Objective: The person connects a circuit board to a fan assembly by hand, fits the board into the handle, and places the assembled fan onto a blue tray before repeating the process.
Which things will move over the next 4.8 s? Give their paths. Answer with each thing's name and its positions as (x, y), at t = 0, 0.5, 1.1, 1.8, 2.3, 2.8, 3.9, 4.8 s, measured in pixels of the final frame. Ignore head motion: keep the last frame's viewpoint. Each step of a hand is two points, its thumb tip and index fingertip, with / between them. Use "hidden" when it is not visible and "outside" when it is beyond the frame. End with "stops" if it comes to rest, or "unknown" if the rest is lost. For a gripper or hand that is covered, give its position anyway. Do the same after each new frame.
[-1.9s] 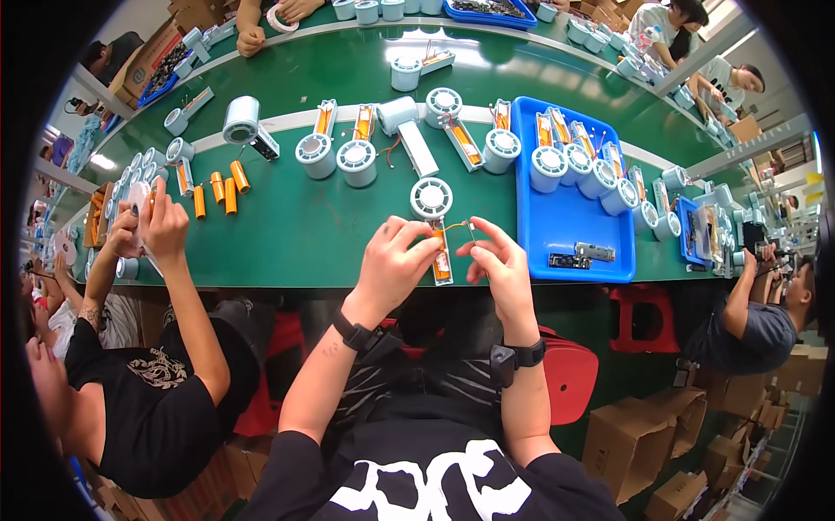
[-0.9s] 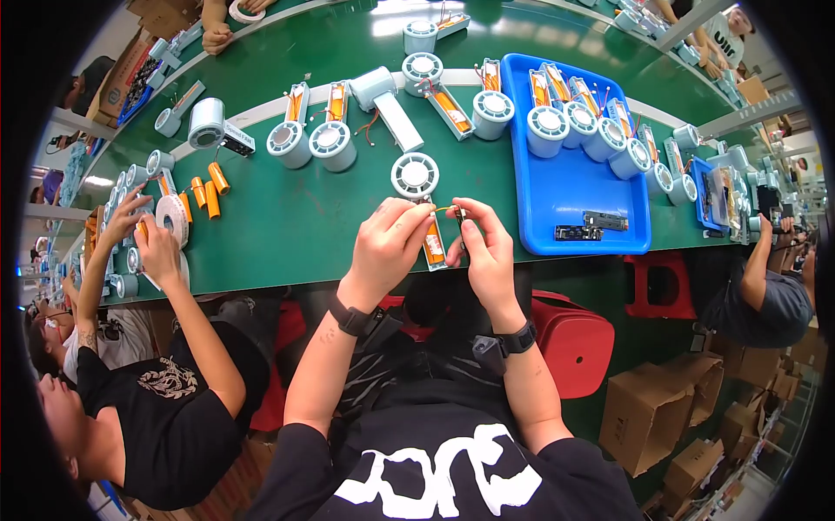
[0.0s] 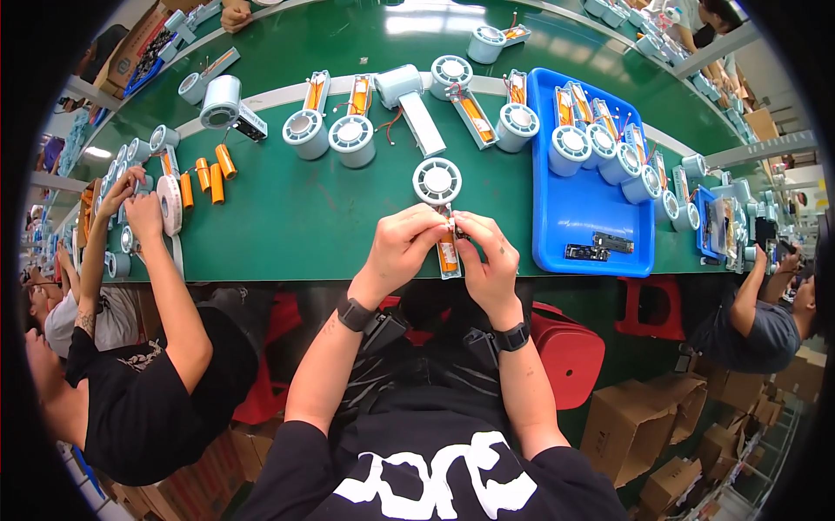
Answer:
black circuit board: (461, 232) (460, 233) (457, 229) (452, 233) (467, 197) (477, 200) (475, 235) (467, 224)
left hand: (443, 229)/(444, 224) (445, 228)/(445, 225) (441, 230)/(442, 226) (442, 231)/(438, 219) (442, 228)/(441, 211) (443, 218)/(450, 202) (452, 227)/(453, 220) (448, 224)/(446, 222)
right hand: (456, 239)/(457, 220) (460, 239)/(457, 222) (461, 238)/(453, 214) (457, 241)/(445, 218) (467, 199)/(461, 181) (461, 205)/(467, 185) (467, 239)/(470, 214) (466, 236)/(469, 214)

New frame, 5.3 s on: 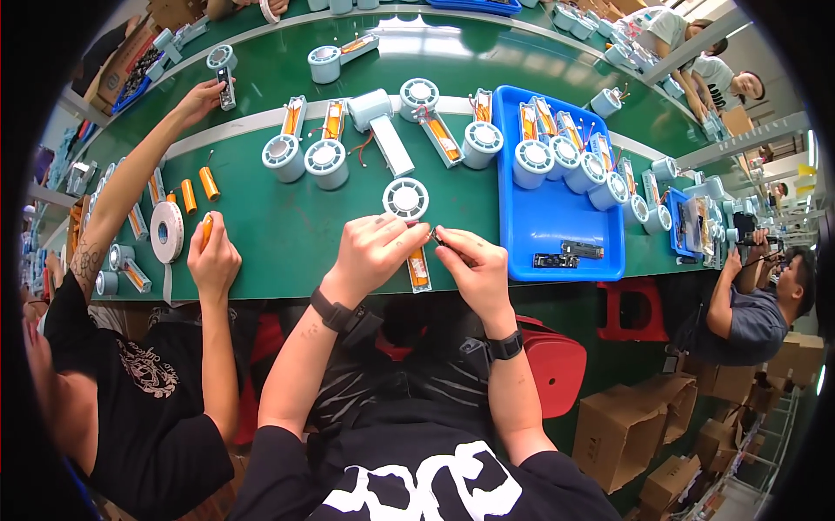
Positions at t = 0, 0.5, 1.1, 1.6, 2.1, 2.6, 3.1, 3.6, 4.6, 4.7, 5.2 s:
black circuit board: (440, 240) (437, 243) (431, 244) (423, 238) hidden hidden hidden hidden (422, 228) (423, 231) (437, 243)
left hand: (424, 238)/(424, 228) (420, 249)/(423, 237) (420, 249)/(418, 238) (414, 244)/(415, 228) (366, 227)/(373, 218) (379, 214)/(380, 209) (384, 226)/(381, 220) (386, 219)/(384, 207) (398, 233)/(397, 226) (400, 232)/(398, 226) (403, 224)/(390, 225)
right hand: (441, 249)/(439, 227) (437, 253)/(435, 234) (434, 255)/(433, 238) (428, 245)/(422, 231) (391, 242)/(391, 230) (409, 234)/(403, 227) (406, 237)/(402, 230) (409, 236)/(406, 220) (426, 241)/(427, 223) (426, 242)/(428, 225) (422, 247)/(426, 227)

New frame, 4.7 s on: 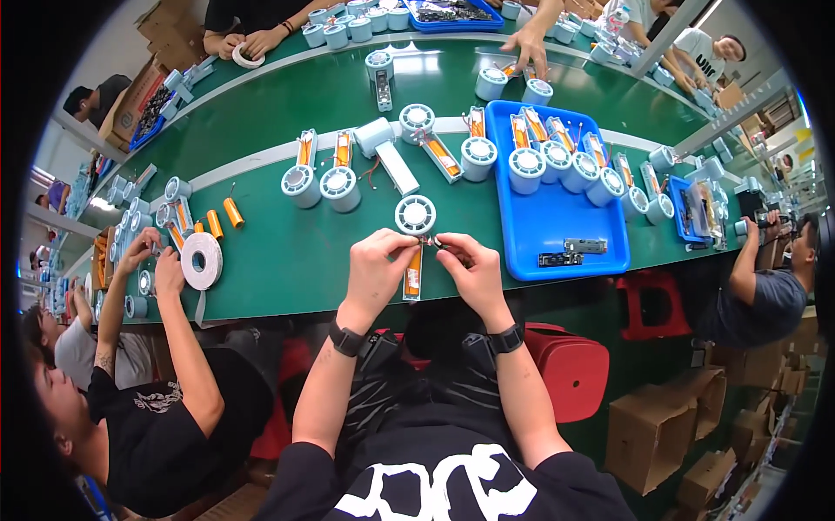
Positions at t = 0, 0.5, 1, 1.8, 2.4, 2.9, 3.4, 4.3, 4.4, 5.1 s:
light blue handheld fan assembly: (415, 233) (415, 233) (417, 233) (415, 230) (402, 235) (389, 239) (363, 152) (432, 55) (426, 53) (447, 55)
black circuit board: (436, 244) (452, 251) (454, 256) (418, 242) (399, 255) (379, 255) (405, 162) (439, 61) (432, 60) (470, 76)
left hand: (414, 245)/(411, 240) (417, 239)/(405, 240) (416, 272)/(414, 261) (406, 270)/(413, 256) (412, 284)/(402, 273) (413, 278)/(409, 271) (372, 255)/(366, 256) (376, 262)/(369, 259) (374, 263)/(367, 259) (374, 252)/(368, 254)
right hand: (440, 254)/(440, 238) (435, 258)/(438, 240) (435, 260)/(437, 241) (441, 259)/(435, 242) (429, 250)/(433, 235) (431, 246)/(445, 226) (413, 187)/(436, 169) (437, 63)/(454, 61) (435, 61)/(452, 61) (506, 179)/(524, 149)

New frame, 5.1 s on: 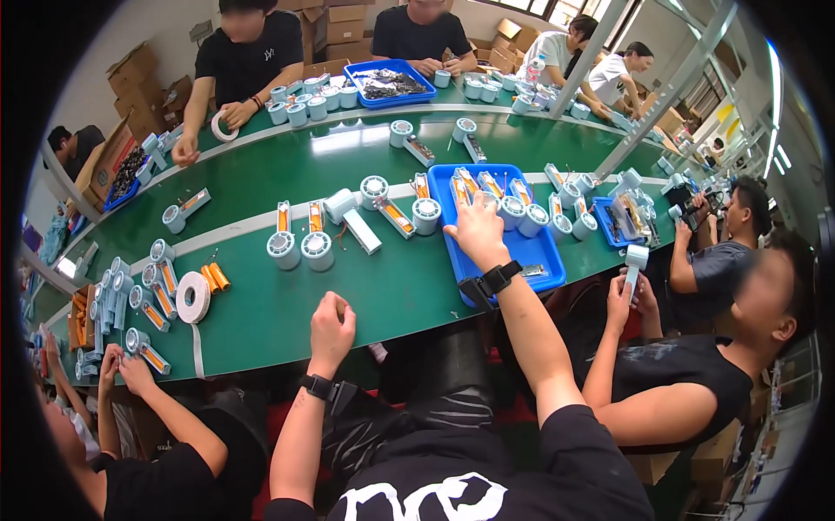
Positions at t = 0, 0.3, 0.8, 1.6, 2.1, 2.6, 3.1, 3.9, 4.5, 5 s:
light blue handheld fan assembly: (472, 208) (468, 211) (460, 275) (360, 298) (371, 293) stops
black circuit board: hidden hidden hidden hidden (476, 290) (368, 370) (382, 373) (365, 332) (355, 305) (345, 313)
left hand: (346, 307)/(341, 309) (347, 309)/(342, 309) (372, 312)/(357, 304) (375, 313)/(356, 307) (386, 316)/(362, 318) (368, 373)/(348, 384) (386, 377)/(365, 388) (372, 337)/(362, 350) (355, 307)/(344, 317) (327, 307)/(309, 320)
right hand: (449, 231)/(461, 204) (459, 241)/(460, 209) (468, 292)/(461, 251) (484, 286)/(490, 280) (478, 269)/(478, 282) (372, 368)/(373, 363) (385, 371)/(387, 362) (390, 297)/(388, 288) (372, 302)/(370, 295) (376, 299)/(374, 293)

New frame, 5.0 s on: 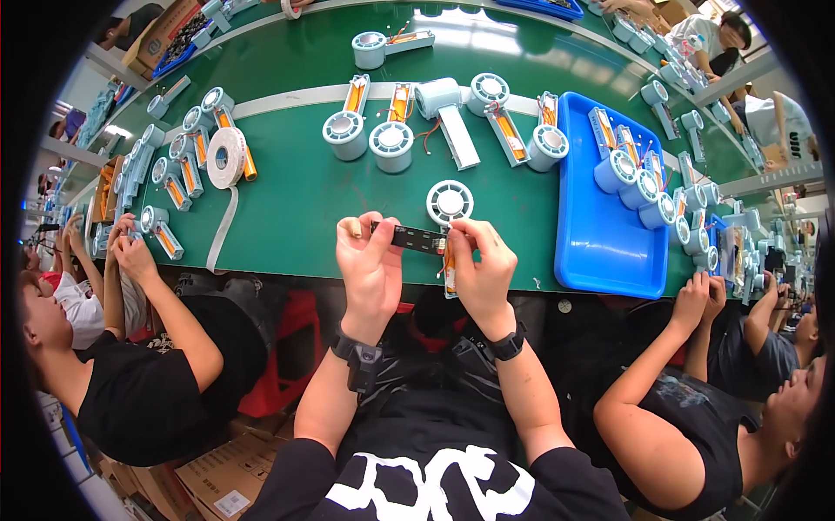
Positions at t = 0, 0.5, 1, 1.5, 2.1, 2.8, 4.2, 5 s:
black circuit board: (410, 238) (430, 262) (425, 235) (430, 235) (428, 238) (438, 235) (487, 265) (483, 264)
left hand: (387, 224)/(360, 233) (443, 268)/(414, 268) (425, 234)/(418, 250) (426, 233)/(421, 248) (424, 229)/(422, 249) (434, 223)/(434, 249) (435, 270)/(458, 263) (457, 261)/(456, 252)
right hand: (454, 230)/(455, 223) (455, 227)/(457, 221) (449, 232)/(453, 226) (444, 237)/(446, 233) (444, 240)/(447, 235) (450, 240)/(452, 234) (475, 276)/(484, 248) (471, 274)/(474, 251)

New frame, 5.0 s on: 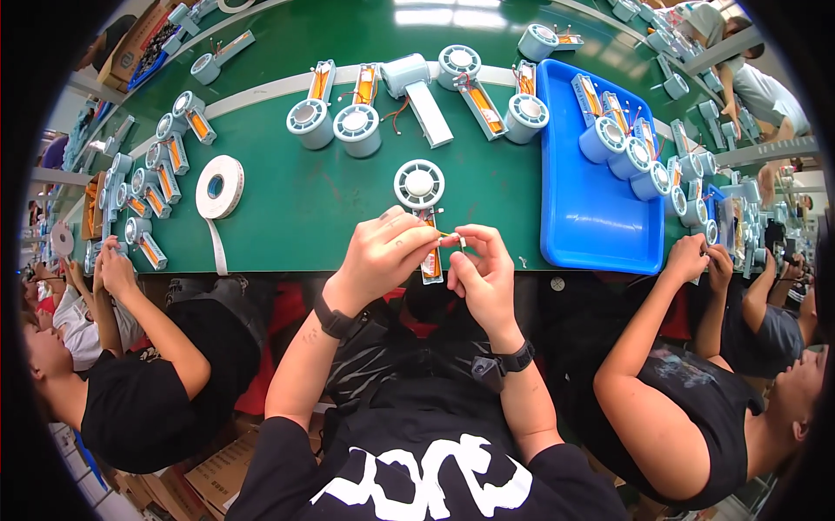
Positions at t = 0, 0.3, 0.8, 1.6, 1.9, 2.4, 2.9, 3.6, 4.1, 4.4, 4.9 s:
black circuit board: (463, 245) (455, 245) (455, 247) hidden hidden hidden (454, 196) (465, 203) (464, 227) stops
left hand: (435, 244)/(433, 235) (436, 241)/(433, 232) (433, 241)/(430, 235) (432, 242)/(426, 236) (430, 226)/(428, 215) (427, 221)/(421, 212) (437, 232)/(441, 216) (436, 230)/(436, 220) stops
right hand: (451, 256)/(453, 232) (442, 254)/(451, 229) (436, 258)/(446, 232) (443, 253)/(441, 231) (439, 239)/(436, 213) (432, 234)/(431, 215) (450, 201)/(444, 181) (449, 211)/(449, 193) (456, 233)/(459, 207) (449, 237)/(454, 215) (452, 237)/(453, 215)

